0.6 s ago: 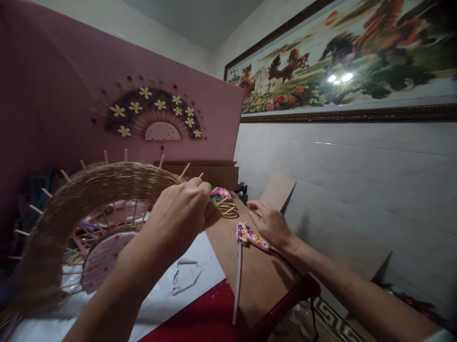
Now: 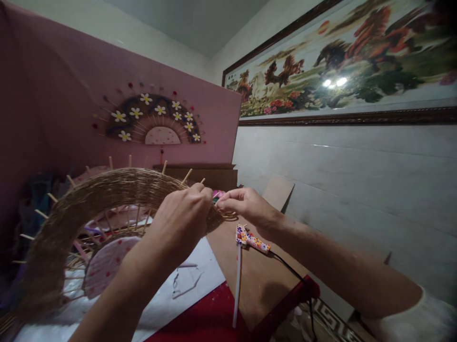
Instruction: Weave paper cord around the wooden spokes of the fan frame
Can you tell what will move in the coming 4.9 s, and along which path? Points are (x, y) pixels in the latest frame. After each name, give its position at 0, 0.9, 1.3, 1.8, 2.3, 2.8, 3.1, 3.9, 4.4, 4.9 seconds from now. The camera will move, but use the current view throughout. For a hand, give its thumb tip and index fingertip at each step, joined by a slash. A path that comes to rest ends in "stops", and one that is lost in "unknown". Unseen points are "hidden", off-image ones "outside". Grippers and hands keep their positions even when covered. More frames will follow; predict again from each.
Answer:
woven fan with wooden spokes: (109, 220) (108, 220) (109, 220) (109, 219) (108, 218) (108, 219) (108, 219) (117, 217) (175, 196) (189, 184)
left hand: (202, 202)/(208, 208) (203, 203)/(209, 206) (206, 204)/(210, 208) (212, 203)/(209, 207) (204, 201)/(206, 206) (212, 203)/(207, 207) (200, 201)/(205, 207) (193, 204)/(207, 199) (186, 222)/(179, 246) (176, 228)/(181, 229)
right hand: (219, 206)/(218, 211) (218, 207)/(219, 208) (220, 209)/(217, 209) (220, 213)/(217, 209) (231, 225)/(222, 216) (224, 221)/(214, 208) (238, 238)/(232, 231) (159, 242)/(156, 255) (198, 224)/(190, 228) (222, 211)/(218, 212)

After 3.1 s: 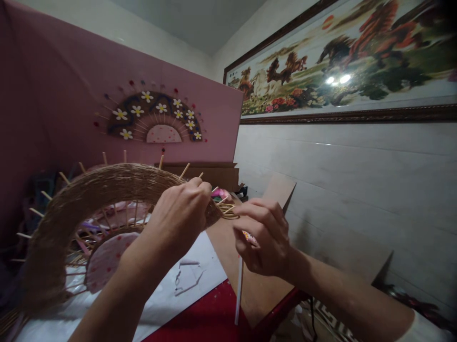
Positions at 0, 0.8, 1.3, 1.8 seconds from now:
woven fan with wooden spokes: (109, 216) (119, 214) (177, 194) (190, 182)
left hand: (201, 199)/(206, 205) (195, 201)/(209, 197) (187, 220)/(180, 244) (178, 225)/(182, 227)
right hand: (239, 236)/(233, 229) (161, 240)/(158, 253) (199, 222)/(191, 226) (224, 209)/(220, 210)

